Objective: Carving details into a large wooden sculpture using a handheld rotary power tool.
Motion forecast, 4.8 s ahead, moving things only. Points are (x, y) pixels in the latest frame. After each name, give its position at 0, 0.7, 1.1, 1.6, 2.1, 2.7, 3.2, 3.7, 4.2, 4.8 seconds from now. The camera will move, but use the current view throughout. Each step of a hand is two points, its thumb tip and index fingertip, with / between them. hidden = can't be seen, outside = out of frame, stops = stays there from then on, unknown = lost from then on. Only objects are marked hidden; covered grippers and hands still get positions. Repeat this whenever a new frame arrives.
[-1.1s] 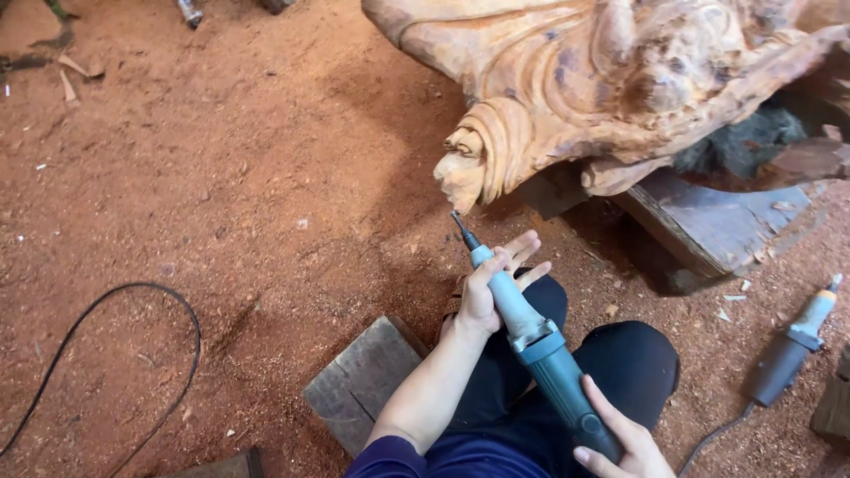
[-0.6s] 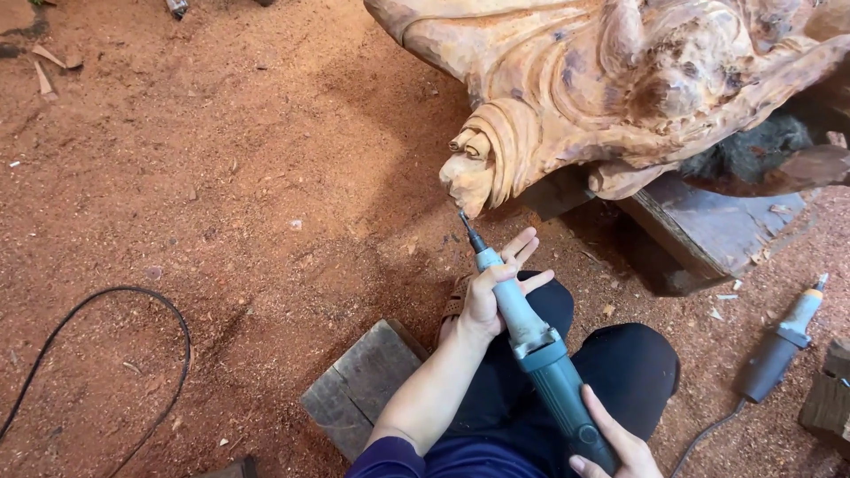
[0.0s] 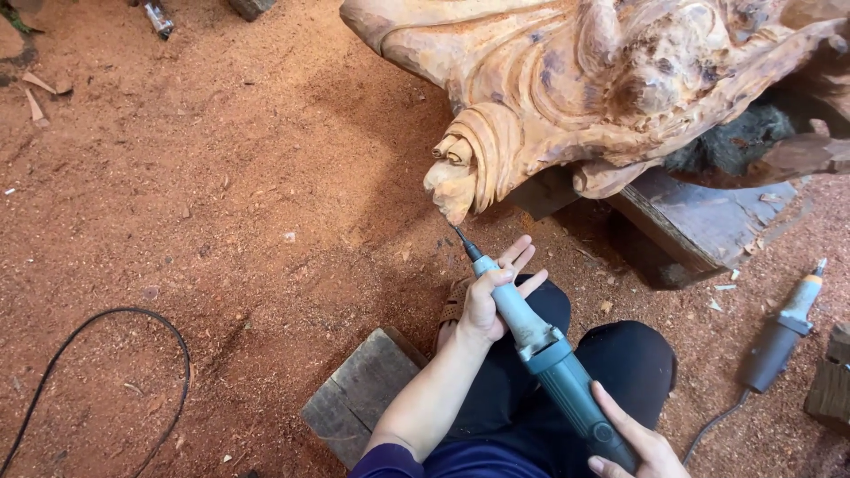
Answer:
teal and gray rotary die grinder: (547, 356) (584, 267) (578, 261) (585, 259) (587, 255) (586, 258) (584, 252) (588, 269) (587, 275) (587, 285)
left hand: (512, 273)/(511, 272) (519, 191)/(514, 200) (515, 190)/(509, 200) (518, 191)/(512, 200) (518, 188)/(514, 196) (519, 191)/(513, 200) (516, 188)/(512, 195) (523, 199)/(515, 208) (523, 205)/(515, 213) (525, 214)/(503, 197)
right hand: (593, 458)/(598, 384) (664, 375)/(641, 275) (665, 369)/(635, 269) (674, 364)/(640, 262) (681, 355)/(643, 257) (679, 359)/(642, 261) (679, 351)/(640, 253) (681, 374)/(647, 272) (671, 380)/(640, 285) (660, 384)/(638, 296)

